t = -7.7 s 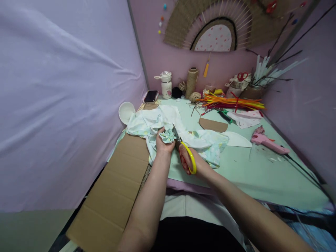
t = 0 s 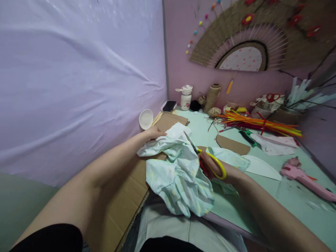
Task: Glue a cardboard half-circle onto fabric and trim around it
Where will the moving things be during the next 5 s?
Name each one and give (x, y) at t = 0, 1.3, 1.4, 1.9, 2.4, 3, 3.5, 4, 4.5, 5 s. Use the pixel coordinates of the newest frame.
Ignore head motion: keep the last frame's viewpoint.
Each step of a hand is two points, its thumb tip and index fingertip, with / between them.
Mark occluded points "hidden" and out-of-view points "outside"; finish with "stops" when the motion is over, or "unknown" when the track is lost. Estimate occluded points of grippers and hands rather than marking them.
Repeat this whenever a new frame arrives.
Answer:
scissors with yellow and red handles: (202, 156) (203, 158) (204, 156) (198, 150) (199, 152) (199, 151) (200, 151) stops
left hand: (169, 135)/(161, 136) (181, 141)/(179, 133) (181, 137)/(179, 128) (177, 131)/(176, 121) (176, 132)/(175, 124) (175, 128)/(175, 120) (173, 126)/(172, 119) (175, 125)/(174, 117) (180, 128)/(178, 120) (173, 113)/(172, 112)
right hand: (201, 151)/(202, 170) (207, 163)/(201, 168) (211, 161)/(201, 167) (202, 152)/(199, 161) (210, 156)/(196, 162) (199, 156)/(198, 160) (211, 156)/(199, 162) (212, 154)/(202, 162) (212, 155)/(202, 162) (206, 156)/(200, 161)

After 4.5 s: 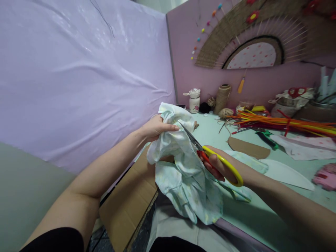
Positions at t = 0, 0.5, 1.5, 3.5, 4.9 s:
large mint floral fabric: (185, 168) (184, 168) (186, 171) (186, 173) (186, 175)
left hand: (181, 130)/(181, 123) (174, 117)/(175, 116) (186, 134)/(186, 123) (184, 128)/(183, 122) (187, 133)/(184, 127)
right hand: (210, 155)/(206, 163) (205, 156)/(204, 162) (217, 161)/(201, 165) (209, 160)/(203, 165) (215, 165)/(201, 166)

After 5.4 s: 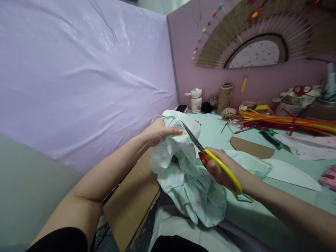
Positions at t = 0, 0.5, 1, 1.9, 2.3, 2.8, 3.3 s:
left hand: (186, 132)/(184, 125) (183, 128)/(182, 121) (187, 133)/(185, 122) (180, 123)/(181, 108) (186, 130)/(188, 111) (184, 129)/(187, 109) (183, 130)/(187, 110)
right hand: (208, 160)/(204, 163) (216, 164)/(203, 165) (214, 161)/(207, 165) (223, 165)/(205, 164) (222, 164)/(209, 164) (213, 161)/(211, 164) (219, 166)/(207, 165)

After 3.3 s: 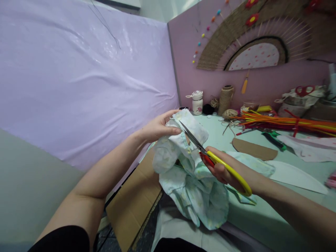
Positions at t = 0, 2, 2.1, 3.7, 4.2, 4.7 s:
scissors with yellow and red handles: (207, 154) (221, 131) (223, 132) (231, 145) stops
large mint floral fabric: (189, 177) (191, 182) (191, 183) (143, 41) (125, 83) (107, 125)
left hand: (183, 132)/(187, 113) (185, 141)/(187, 126) (182, 142)/(182, 129) (103, 62)/(109, 63) unknown
right hand: (218, 166)/(208, 166) (210, 135)/(222, 138) (215, 139)/(226, 137) unknown

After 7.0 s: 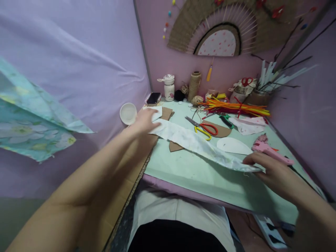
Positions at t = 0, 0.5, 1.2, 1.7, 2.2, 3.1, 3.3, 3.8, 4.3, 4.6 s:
mint floral fabric strip: (192, 142) (196, 139) (187, 157) (171, 147) (173, 148) (171, 146) (171, 147) (171, 144) (165, 143) (165, 142)
brown cardboard half-circle: (177, 146) (177, 146) (177, 146) (177, 146) (177, 146) (184, 136) (184, 137) (192, 129) (184, 157) (182, 156)
left hand: (160, 124)/(158, 114) (200, 144)/(203, 145) (193, 189)/(201, 183) (187, 169)/(184, 158) (175, 163)/(178, 152) (171, 162)/(171, 146) (172, 160)/(172, 146) (172, 157)/(177, 149) (170, 158)/(174, 146) (168, 155)/(170, 142)
right hand: (253, 168)/(244, 167) (252, 142)/(247, 139) (267, 185)/(254, 186) (189, 154)/(186, 159) (236, 140)/(234, 134) (192, 142)/(189, 129) (187, 141)/(189, 134) (198, 127)/(202, 126) (193, 153)/(193, 149) (190, 150)/(190, 146)

